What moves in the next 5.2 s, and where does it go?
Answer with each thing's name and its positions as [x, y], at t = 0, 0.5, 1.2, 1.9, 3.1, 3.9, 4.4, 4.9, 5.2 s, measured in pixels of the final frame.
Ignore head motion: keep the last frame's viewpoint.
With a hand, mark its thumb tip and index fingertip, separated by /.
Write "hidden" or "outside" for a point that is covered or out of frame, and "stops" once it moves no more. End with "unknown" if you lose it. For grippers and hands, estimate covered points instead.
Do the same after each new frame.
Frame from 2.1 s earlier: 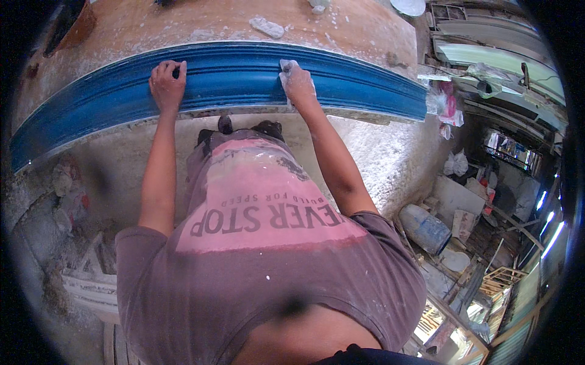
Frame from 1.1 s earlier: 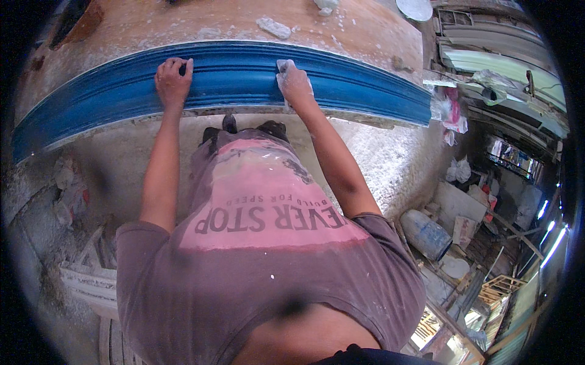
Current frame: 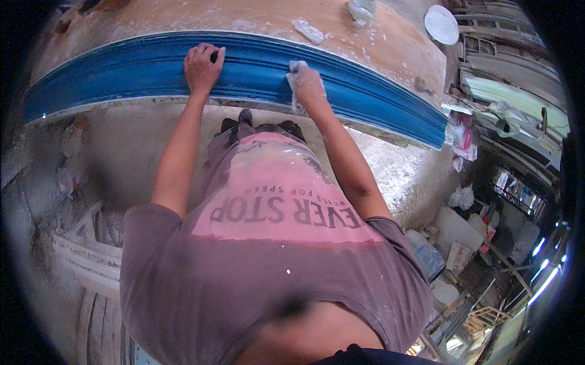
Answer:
plaster-covered metal scraper: [295, 76] [276, 92] [253, 84] [222, 81] [373, 127] [435, 145] [437, 124] [315, 88] [260, 80]
left hand: [224, 50]/[217, 51] [198, 78]/[193, 72] [212, 96]/[207, 85] [194, 81]/[191, 76] [314, 98]/[320, 84] [329, 104]/[334, 89] [282, 107]/[280, 98] [255, 122]/[250, 116] [224, 166]/[221, 165]
right hand: [288, 75]/[294, 69] [277, 92]/[275, 90] [252, 86]/[255, 87] [232, 85]/[237, 84] [375, 125]/[379, 126] [431, 141]/[432, 141] [432, 126]/[432, 118] [324, 93]/[317, 86] [267, 83]/[261, 76]

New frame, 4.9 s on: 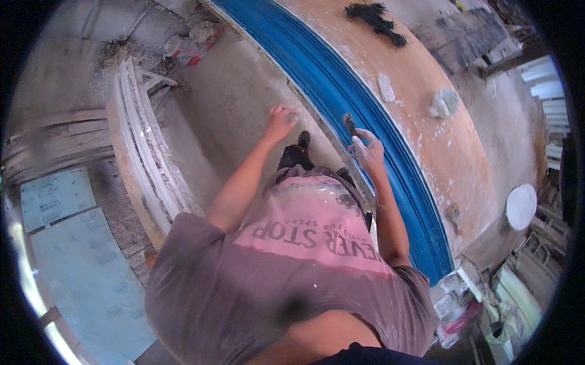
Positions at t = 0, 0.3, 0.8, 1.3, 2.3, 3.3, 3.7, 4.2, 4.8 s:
plaster-covered metal scraper: [352, 130] [322, 96] [257, 22] [237, 13] outside outside outside outside outside
left hand: [295, 121]/[296, 114] [256, 140]/[256, 138] [215, 121]/[216, 123] [207, 116]/[207, 114] outside outside stops
right hand: [354, 139]/[355, 132] [324, 101]/[326, 96] [253, 27]/[258, 28] [237, 17]/[240, 16] outside [229, 0]/outside outside outside outside

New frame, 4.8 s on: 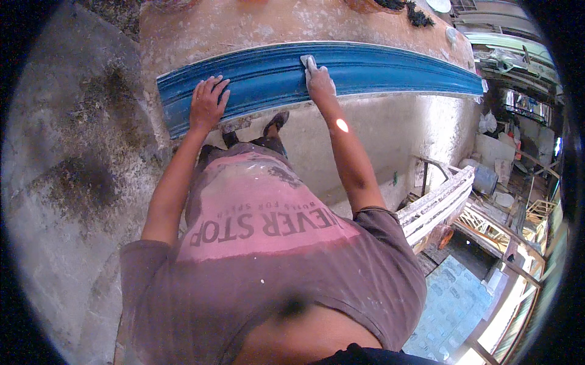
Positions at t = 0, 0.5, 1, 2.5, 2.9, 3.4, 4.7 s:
plaster-covered metal scraper: [309, 68] [293, 70] [293, 71] [261, 80] [248, 79] [238, 80] [231, 86]
left hand: [227, 92]/[227, 81] [228, 92]/[227, 80] [229, 92]/[228, 80] [183, 99]/[181, 94] stops
right hand: [305, 73]/[308, 61] [291, 74]/[294, 64] [289, 75]/[293, 65] [256, 86]/[262, 78] [244, 84]/[252, 78] [234, 84]/[240, 77] [227, 87]/[234, 80]

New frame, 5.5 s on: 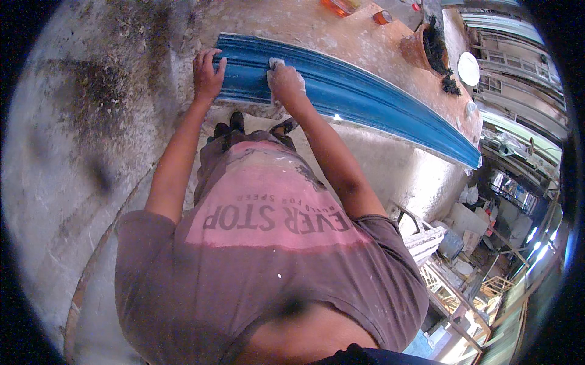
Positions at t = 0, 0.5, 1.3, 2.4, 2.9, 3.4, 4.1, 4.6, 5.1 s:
plaster-covered metal scraper: [274, 72] [255, 74] [267, 62] [246, 57] [249, 58] [239, 57] [236, 69] [228, 74] [229, 68]
left hand: [224, 59]/[219, 51] [219, 58]/[215, 50] [215, 63]/[212, 56] [201, 71]/[196, 62] [197, 74]/[193, 65] [197, 71]/[193, 64] stops
right hand: [269, 74]/[274, 74] [248, 70]/[253, 67] [275, 65]/[258, 59] [252, 52]/[238, 56] [259, 58]/[244, 57] [251, 53]/[237, 57] [248, 69]/[231, 66] [243, 76]/[229, 68] [245, 71]/[235, 67]

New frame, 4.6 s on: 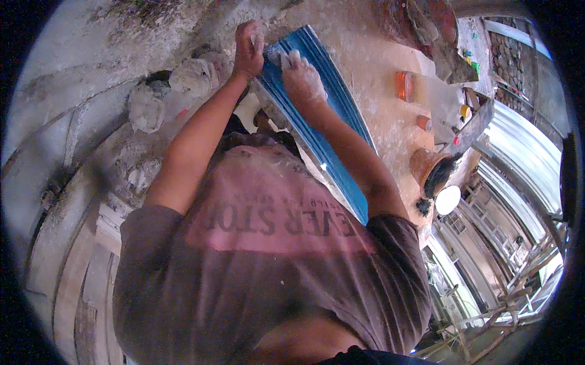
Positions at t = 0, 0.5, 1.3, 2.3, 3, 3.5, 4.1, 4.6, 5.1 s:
plaster-covered metal scraper: [280, 59] [284, 55] [288, 64] [342, 153] [359, 177] [315, 94] [298, 69] [292, 55] [290, 52]
left hand: [263, 36]/[257, 23] [264, 35]/[261, 25] [262, 30]/[258, 21] [277, 37]/[277, 27] [296, 73]/[293, 61] [251, 64]/[245, 53] [270, 39]/[262, 29] stops
right hand: [288, 72]/[285, 55] [293, 69]/[289, 59] [296, 79]/[296, 71] [341, 150]/[343, 152] [360, 182]/[358, 173] [323, 109]/[318, 99] [309, 86]/[305, 76] [299, 69]/[300, 63] [295, 62]/[290, 52]

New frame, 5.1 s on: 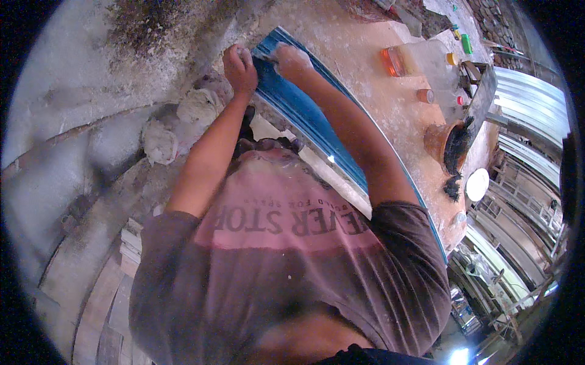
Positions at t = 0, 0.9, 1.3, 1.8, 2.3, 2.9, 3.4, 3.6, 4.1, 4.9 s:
plaster-covered metal scraper: [271, 58] [354, 136] [295, 80] [348, 140] [349, 139] [269, 56] [293, 92] [290, 95] [349, 149] [391, 193]
left hand: [247, 52]/[240, 46] [243, 50]/[237, 46] [242, 48]/[235, 46] [246, 51]/[241, 48] [243, 48]/[237, 45] [258, 51]/[262, 47] [286, 97]/[289, 96] [284, 96]/[283, 94] [343, 150]/[338, 142] [388, 194]/[385, 186]
right hand: [277, 67]/[271, 60] [356, 140]/[351, 133] [306, 86]/[307, 80] [352, 143]/[349, 137] [355, 146]/[352, 141] [266, 69]/[267, 56] [324, 164]/[331, 159] [322, 200]/[324, 198] [319, 201]/[321, 198] [321, 238]/[323, 237]

